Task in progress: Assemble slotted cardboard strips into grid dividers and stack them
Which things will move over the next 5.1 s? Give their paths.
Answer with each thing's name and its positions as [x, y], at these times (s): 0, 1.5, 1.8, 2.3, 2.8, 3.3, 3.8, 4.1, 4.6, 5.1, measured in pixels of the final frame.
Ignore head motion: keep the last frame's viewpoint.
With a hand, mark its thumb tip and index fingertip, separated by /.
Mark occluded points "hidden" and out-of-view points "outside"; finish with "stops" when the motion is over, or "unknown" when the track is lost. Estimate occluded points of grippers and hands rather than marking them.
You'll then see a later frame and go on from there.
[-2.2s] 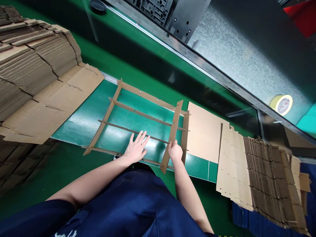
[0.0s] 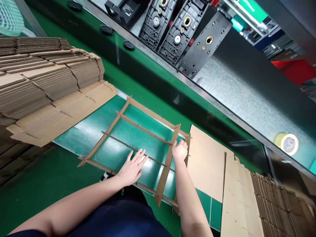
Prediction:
cardboard grid divider: [138, 151] [138, 151] [138, 151] [138, 151] [137, 145] [136, 143] stops
short slotted cardboard strip: [168, 165] [164, 162] [162, 160] [158, 155] stops
short slotted cardboard strip: hidden [59, 109] [57, 108] [101, 125] [146, 147] [144, 147] [142, 145] [140, 145] stops
left hand: [143, 171]/[149, 157] [81, 127]/[78, 116] [66, 122]/[66, 108] [113, 142]/[121, 135] [126, 151]/[128, 139] stops
right hand: [176, 141]/[179, 140] [161, 162]/[165, 153] [155, 162]/[159, 153] [128, 152]/[131, 142] [157, 153]/[157, 155] [152, 154]/[154, 155] [150, 154]/[152, 154] [151, 147]/[156, 145] [149, 136]/[155, 129] [150, 135]/[158, 128]

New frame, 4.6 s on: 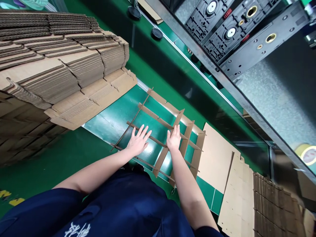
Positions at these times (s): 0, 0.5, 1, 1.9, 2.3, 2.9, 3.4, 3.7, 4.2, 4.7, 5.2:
cardboard grid divider: [160, 138] [161, 137] [160, 137] [160, 136] [160, 139] [168, 144] [168, 144] [167, 140] [163, 138] [162, 137] [161, 137]
short slotted cardboard strip: hidden hidden hidden hidden hidden [99, 97] [162, 102] [169, 132] [157, 130] [156, 130] [155, 129]
left hand: [148, 142]/[152, 131] [148, 142]/[152, 131] [146, 142]/[152, 131] [145, 142]/[152, 131] [146, 142]/[152, 131] [102, 111]/[101, 102] [138, 136]/[132, 118] [142, 140]/[144, 128] [139, 139]/[142, 126] unknown
right hand: [169, 131]/[175, 125] [171, 131]/[179, 124] [171, 132]/[179, 126] [169, 130]/[177, 124] [162, 149]/[167, 139] [165, 154]/[169, 145] [154, 144]/[155, 134] [163, 137]/[162, 139] [157, 134]/[156, 137] [154, 133]/[153, 136] [154, 128]/[161, 124]

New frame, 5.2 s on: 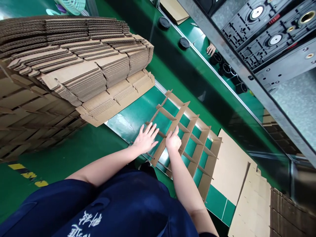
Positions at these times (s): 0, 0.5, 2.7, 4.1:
cardboard grid divider: [179, 142] [181, 144] outside hidden
short slotted cardboard strip: [197, 157] [197, 157] outside hidden
short slotted cardboard strip: [185, 141] [185, 141] outside hidden
short slotted cardboard strip: [171, 133] [169, 134] outside hidden
right hand: [171, 132]/[177, 128] [170, 132]/[175, 128] [85, 108]/[90, 106] [59, 113]/[68, 110]

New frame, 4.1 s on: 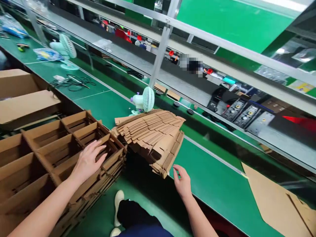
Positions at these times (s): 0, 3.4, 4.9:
left hand: [106, 153]/[106, 147] [211, 172]/[208, 167] [216, 166]/[214, 160]
right hand: [175, 170]/[173, 167] outside unknown

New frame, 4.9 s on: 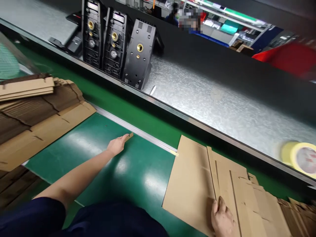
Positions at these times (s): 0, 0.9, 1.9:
long slotted cardboard strip: hidden [169, 165] [169, 156]
left hand: [124, 142]/[129, 134] [122, 143]/[130, 132] [116, 148]/[117, 140]

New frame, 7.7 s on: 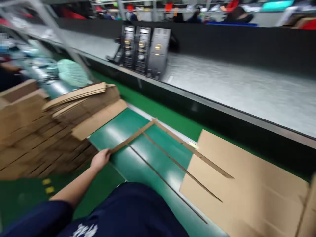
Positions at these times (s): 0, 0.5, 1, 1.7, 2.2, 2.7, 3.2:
short slotted cardboard strip: [129, 140] [127, 138] [123, 139] [131, 136] [131, 137] [120, 132] [122, 131]
long slotted cardboard strip: [193, 149] [179, 150] [166, 150] [177, 144] [183, 142] [166, 157] [177, 156]
long slotted cardboard strip: [180, 166] [170, 164] [159, 165] [171, 161] [171, 161] [158, 160] [168, 163]
long slotted cardboard strip: [165, 181] [143, 178] [136, 180] [159, 173] [158, 176] [151, 164] [160, 169]
long slotted cardboard strip: hidden [138, 178] [128, 191] [148, 181] [149, 182] [141, 166] [151, 178]
left hand: [110, 154]/[111, 152] [102, 155]/[107, 152] [101, 156]/[98, 146] [109, 155]/[113, 148] [133, 168]/[137, 165] [124, 158]/[128, 156] [114, 144]/[112, 135]

